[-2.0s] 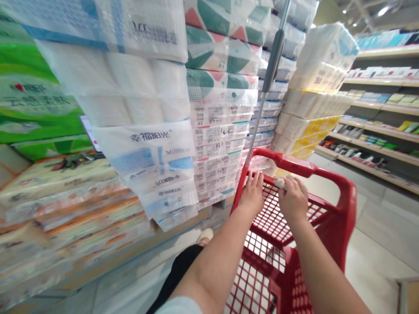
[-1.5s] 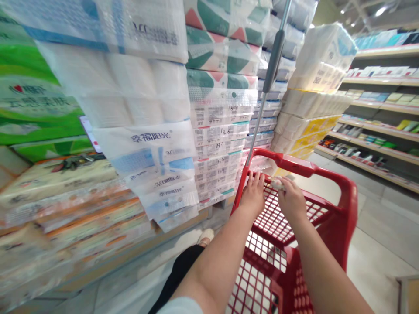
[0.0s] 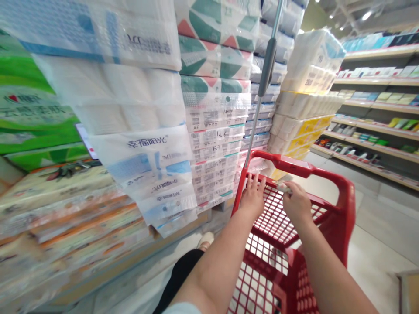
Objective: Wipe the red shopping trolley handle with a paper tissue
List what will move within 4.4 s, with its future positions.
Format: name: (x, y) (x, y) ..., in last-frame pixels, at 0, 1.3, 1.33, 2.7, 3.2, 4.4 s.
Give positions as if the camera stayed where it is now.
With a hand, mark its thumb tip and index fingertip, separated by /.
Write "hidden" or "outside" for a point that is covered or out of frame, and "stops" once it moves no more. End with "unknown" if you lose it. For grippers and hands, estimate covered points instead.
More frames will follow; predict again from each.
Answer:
crumpled white paper tissue: (283, 188) (282, 180) (279, 181) (274, 187) (282, 184) (276, 184)
right hand: (288, 191)/(283, 182) (283, 185)/(281, 176) (282, 185)/(279, 176) (282, 192)/(277, 181) (283, 191)/(281, 180) (286, 194)/(281, 180)

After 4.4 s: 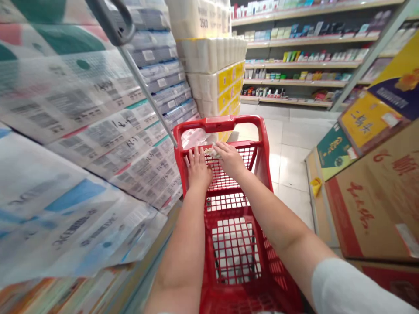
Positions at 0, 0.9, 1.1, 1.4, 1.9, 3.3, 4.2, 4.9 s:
crumpled white paper tissue: (213, 153) (214, 152) (233, 141) (235, 140) (218, 149) (225, 145) (243, 141) (226, 149)
right hand: (224, 156)/(215, 146) (226, 154)/(219, 145) (235, 150)/(229, 140) (237, 149)/(232, 140) (228, 153)/(221, 143) (228, 153)/(220, 143) (245, 147)/(240, 138) (226, 154)/(225, 142)

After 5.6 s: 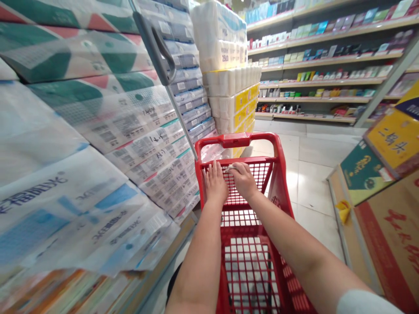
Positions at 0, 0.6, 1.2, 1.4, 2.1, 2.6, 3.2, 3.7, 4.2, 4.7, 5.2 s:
crumpled white paper tissue: (228, 170) (227, 173) (227, 173) (226, 172) (231, 175) (235, 170) (239, 169) stops
right hand: (232, 174)/(227, 173) (230, 178)/(226, 178) (229, 179)/(225, 178) (230, 178)/(225, 177) (232, 178)/(229, 178) (236, 175)/(233, 175) (242, 172)/(239, 173) (243, 172)/(241, 172) stops

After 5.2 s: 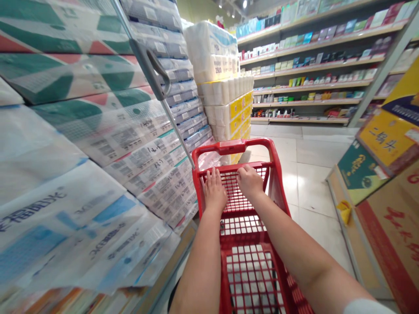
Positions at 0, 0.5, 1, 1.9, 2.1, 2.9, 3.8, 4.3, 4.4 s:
crumpled white paper tissue: (238, 176) (238, 176) (234, 186) (233, 190) (234, 182) hidden (229, 180) (224, 178) (224, 178)

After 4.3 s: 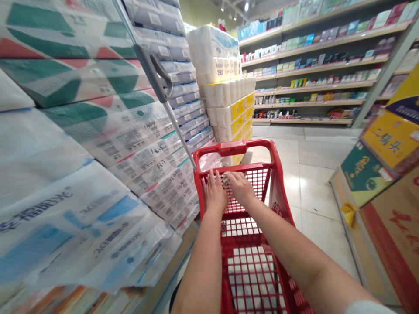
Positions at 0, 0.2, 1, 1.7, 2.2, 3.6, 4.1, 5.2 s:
right hand: (230, 182)/(224, 176) (230, 182)/(224, 177) (230, 183)/(223, 180) (230, 183)/(224, 179) (229, 184)/(224, 182) (229, 184)/(224, 181) (228, 188)/(224, 185) (228, 191)/(224, 190)

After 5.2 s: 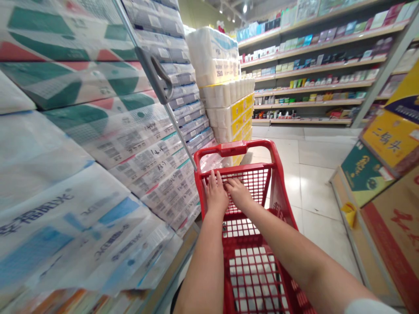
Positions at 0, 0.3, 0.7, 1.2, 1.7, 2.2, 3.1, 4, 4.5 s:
crumpled white paper tissue: (226, 184) (228, 187) (228, 188) (230, 186) (231, 181) stops
right hand: (228, 191)/(225, 190) (230, 195)/(227, 196) (229, 194)/(227, 195) (232, 190)/(230, 191) (233, 186)/(231, 187) (232, 185)/(230, 185) (233, 180)/(230, 180) stops

